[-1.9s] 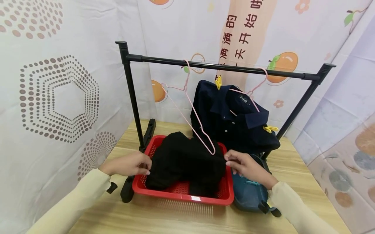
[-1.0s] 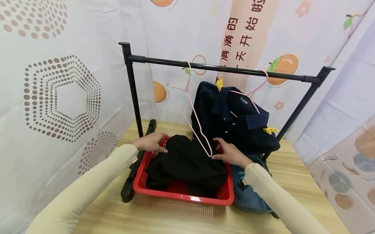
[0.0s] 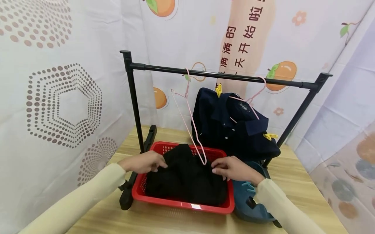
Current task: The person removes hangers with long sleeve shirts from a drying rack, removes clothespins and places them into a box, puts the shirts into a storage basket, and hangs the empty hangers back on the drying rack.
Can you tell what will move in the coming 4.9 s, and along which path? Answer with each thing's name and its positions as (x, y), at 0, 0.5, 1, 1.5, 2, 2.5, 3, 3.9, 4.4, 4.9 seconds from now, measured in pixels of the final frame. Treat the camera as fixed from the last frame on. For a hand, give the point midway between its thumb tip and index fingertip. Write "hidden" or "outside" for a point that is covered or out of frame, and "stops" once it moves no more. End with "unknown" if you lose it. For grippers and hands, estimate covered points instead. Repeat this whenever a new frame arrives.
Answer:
pink wire hanger: (249, 101) (249, 101) (249, 101) (249, 101) (249, 101) (249, 101) (249, 101) (249, 101) (247, 100) (243, 89)
yellow clothespin: (270, 136) (270, 136) (270, 136) (270, 136) (270, 136) (270, 136) (270, 136) (271, 136) (269, 136) (273, 125)
yellow clothespin: (219, 90) (219, 90) (219, 90) (219, 90) (219, 90) (219, 90) (219, 90) (219, 90) (218, 89) (214, 84)
left hand: (161, 170) (152, 192) (156, 190) (147, 183) (134, 185) (133, 189) (131, 193) (131, 194) (136, 189) (136, 189)
right hand: (211, 172) (209, 208) (209, 204) (217, 191) (233, 178) (254, 161) (277, 145) (275, 146) (275, 146) (280, 135)

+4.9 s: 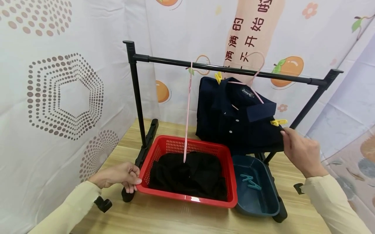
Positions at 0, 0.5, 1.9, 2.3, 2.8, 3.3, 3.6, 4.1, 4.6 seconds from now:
navy collared shirt: (237, 117) (231, 120) (219, 136) (221, 138) (203, 149) (194, 154) (192, 158) (192, 163) (191, 163)
pink wire hanger: (249, 84) (248, 81) (227, 107) (231, 110) (200, 127) (194, 128) (191, 137) (191, 145) (190, 148)
yellow clothespin: (279, 122) (282, 122) (254, 143) (255, 143) (235, 155) (232, 157) (230, 163) (228, 168) (227, 171)
yellow clothespin: (219, 78) (210, 77) (195, 101) (203, 102) (170, 127) (157, 131) (156, 143) (157, 151) (158, 154)
left hand: (137, 183) (137, 183) (137, 183) (137, 183) (137, 183) (138, 182) (138, 182) (136, 183) (133, 163)
right hand: (286, 132) (288, 136) (259, 156) (258, 157) (241, 168) (239, 170) (237, 176) (235, 181) (234, 182)

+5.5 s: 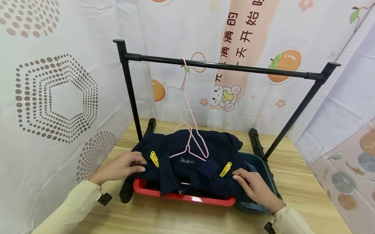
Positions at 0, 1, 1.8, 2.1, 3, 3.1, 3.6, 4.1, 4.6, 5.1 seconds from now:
yellow clothespin: (226, 170) (223, 171) (223, 171) (224, 171) (227, 166) (227, 166) (231, 160) (240, 158) (246, 159) (252, 160)
right hand: (232, 180) (224, 168) (225, 170) (227, 169) (231, 163) (231, 163) (235, 159) (244, 158) (250, 159) (255, 160)

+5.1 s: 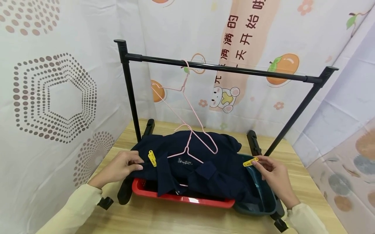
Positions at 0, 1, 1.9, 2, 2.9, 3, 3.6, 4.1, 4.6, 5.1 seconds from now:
yellow clothespin: (251, 162) (258, 170) (258, 175) (257, 176) (256, 178) (254, 178) stops
right hand: (254, 162) (262, 168) (259, 174) (258, 175) (256, 181) (256, 181) (257, 170) (252, 165) (240, 164) (223, 163)

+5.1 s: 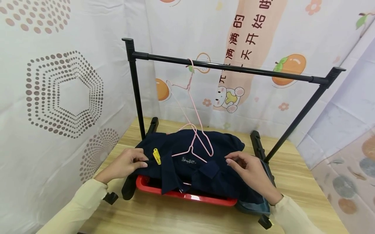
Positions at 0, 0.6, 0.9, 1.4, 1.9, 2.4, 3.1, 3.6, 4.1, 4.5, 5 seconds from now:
navy collared shirt: (193, 164) (193, 164) (192, 165) (183, 166) (208, 153) (210, 158) stops
yellow clothespin: (157, 156) (157, 156) (157, 156) (157, 156) (157, 156) (157, 156) (155, 156) (154, 157) (152, 156) (152, 156) (153, 166)
right hand: (227, 161) (207, 165) (198, 165) (184, 163) (170, 161) (162, 155) (152, 160) (148, 161) (147, 160) (146, 160) (147, 166)

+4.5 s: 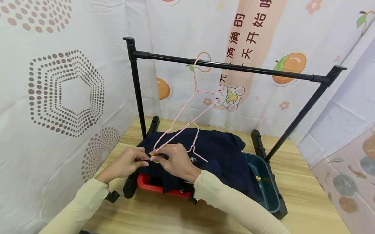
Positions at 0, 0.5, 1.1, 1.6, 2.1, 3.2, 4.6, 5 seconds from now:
navy collared shirt: (212, 158) (210, 158) (210, 157) (209, 155) (207, 150) (189, 163) (193, 164) (192, 164)
yellow clothespin: (154, 155) (155, 165) (163, 170) (171, 172) (178, 172) (198, 169) (221, 164) (225, 163)
right hand: (147, 158) (148, 164) (156, 171) (164, 172) (172, 172) (193, 168) (219, 161) (224, 160)

